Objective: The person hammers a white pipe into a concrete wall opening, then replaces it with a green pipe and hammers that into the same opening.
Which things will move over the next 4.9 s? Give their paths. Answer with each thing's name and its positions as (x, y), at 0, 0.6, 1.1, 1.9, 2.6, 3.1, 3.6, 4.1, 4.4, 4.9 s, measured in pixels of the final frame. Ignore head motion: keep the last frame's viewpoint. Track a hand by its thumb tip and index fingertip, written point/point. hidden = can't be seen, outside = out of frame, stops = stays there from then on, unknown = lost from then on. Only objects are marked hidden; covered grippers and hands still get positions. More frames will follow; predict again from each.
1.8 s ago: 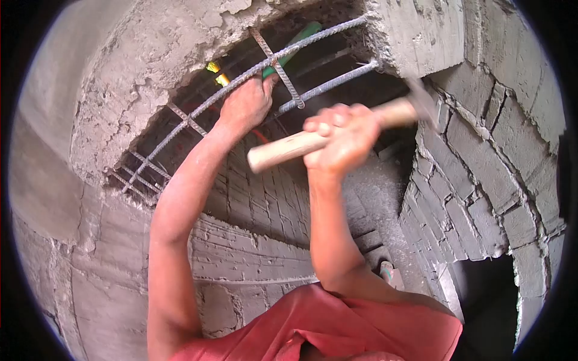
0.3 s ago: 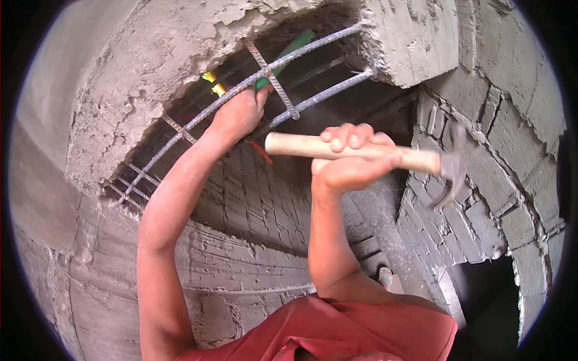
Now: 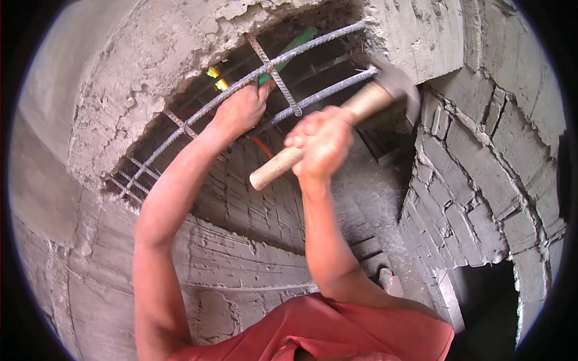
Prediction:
claw hammer with wooden handle: (341, 120) (361, 143) (306, 104) (354, 142) (297, 110) (334, 126) (339, 124) (336, 118) (329, 127) (361, 180)
green pipe: (273, 69) (274, 64) (274, 65) (273, 66) (268, 72) (273, 66) (274, 62) (269, 64) (271, 77) (257, 90)
left hand: (272, 83)/(260, 84) (264, 79)/(264, 81) (263, 80)/(265, 79) (268, 84)/(253, 82) (266, 83)/(250, 83) (258, 79)/(262, 74) (254, 84)/(255, 75) (255, 95)/(260, 83) (267, 86)/(255, 79) (257, 100)/(243, 93)
right hand: (359, 115)/(329, 118) (377, 126)/(347, 119) (311, 96)/(307, 102) (326, 136)/(325, 141) (272, 109)/(275, 115) (305, 123)/(306, 130) (298, 120)/(302, 127) (302, 120)/(305, 126) (305, 144)/(309, 147) (345, 176)/(349, 178)

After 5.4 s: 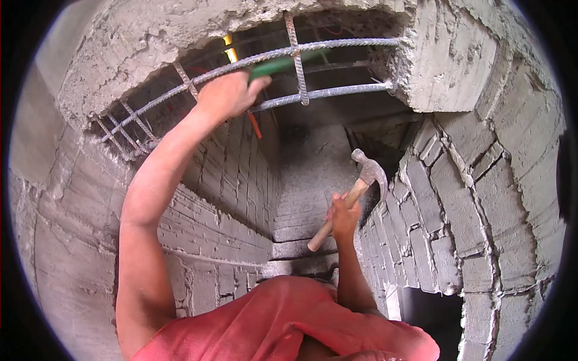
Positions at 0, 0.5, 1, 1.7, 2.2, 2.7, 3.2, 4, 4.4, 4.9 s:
claw hammer with wooden handle: (348, 201) (341, 165) (323, 126) (345, 170) (337, 155) (361, 140) (374, 169) (340, 120) (347, 127) (352, 163)
green pipe: (271, 68) (284, 57) (281, 58) (289, 58) (297, 51) (295, 54) (304, 60) (307, 58) (306, 59) (277, 95)
left hand: (263, 76)/(250, 68) (278, 68)/(268, 61) (276, 66)/(273, 62) (280, 69)/(274, 60) (287, 67)/(280, 59) (286, 71)/(276, 69) (305, 80)/(293, 81) (314, 72)/(295, 80) (300, 70)/(287, 66) (281, 93)/(268, 114)
right hand: (335, 193)/(341, 198) (362, 158)/(341, 154) (363, 114)/(333, 107) (372, 164)/(348, 159) (366, 143)/(340, 140) (386, 130)/(357, 123) (405, 159)/(381, 149) (367, 105)/(338, 105) (370, 110)/(345, 111) (374, 149)/(353, 150)

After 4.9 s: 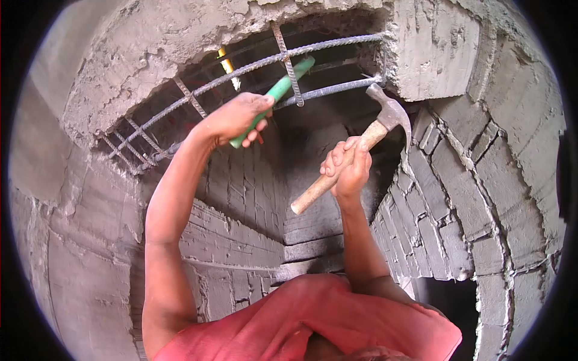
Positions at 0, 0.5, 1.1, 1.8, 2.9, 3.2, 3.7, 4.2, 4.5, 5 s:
claw hammer with wooden handle: (350, 156) (366, 187) (353, 193) (383, 157) (350, 116) (388, 129) (395, 143) (371, 134) (366, 119) (400, 136)
green pipe: (273, 99) (276, 128) (282, 148) (290, 54) (286, 52) (285, 53) (287, 60) (294, 48) (293, 50) (296, 57)
left hand: (276, 97)/(266, 118) (275, 146)/(264, 154) (304, 160)/(300, 170) (292, 64)/(265, 67) (290, 58)/(266, 64) (291, 60)/(267, 65) (290, 70)/(267, 72) (290, 62)/(266, 63) (291, 61)/(267, 64) (297, 68)/(275, 71)
right hand: (369, 141)/(349, 144) (373, 182)/(357, 183) (360, 183)/(348, 193) (400, 165)/(367, 148) (368, 97)/(348, 102) (398, 111)/(374, 109) (419, 129)/(395, 125) (386, 117)/(366, 121) (369, 102)/(352, 115) (402, 121)/(385, 121)

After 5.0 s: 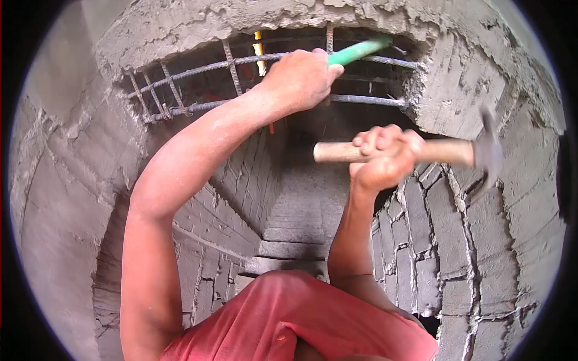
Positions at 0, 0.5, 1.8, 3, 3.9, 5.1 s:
claw hammer with wooden handle: (411, 152) (428, 166) (359, 195) (357, 154) (366, 146) (355, 143)
green pipe: (340, 59) (366, 152) (281, 91) (305, 58) (322, 64) (330, 58)
left hand: (339, 69)/(318, 65) (352, 162)/(337, 149) (275, 103)/(260, 101) (293, 67)/(289, 54) (317, 71)/(309, 63) (320, 65)/(310, 55)
right hand: (417, 139)/(402, 136) (435, 171)/(427, 137) (355, 203)/(351, 195) (355, 158)/(341, 149) (374, 143)/(356, 133) (364, 135)/(349, 136)

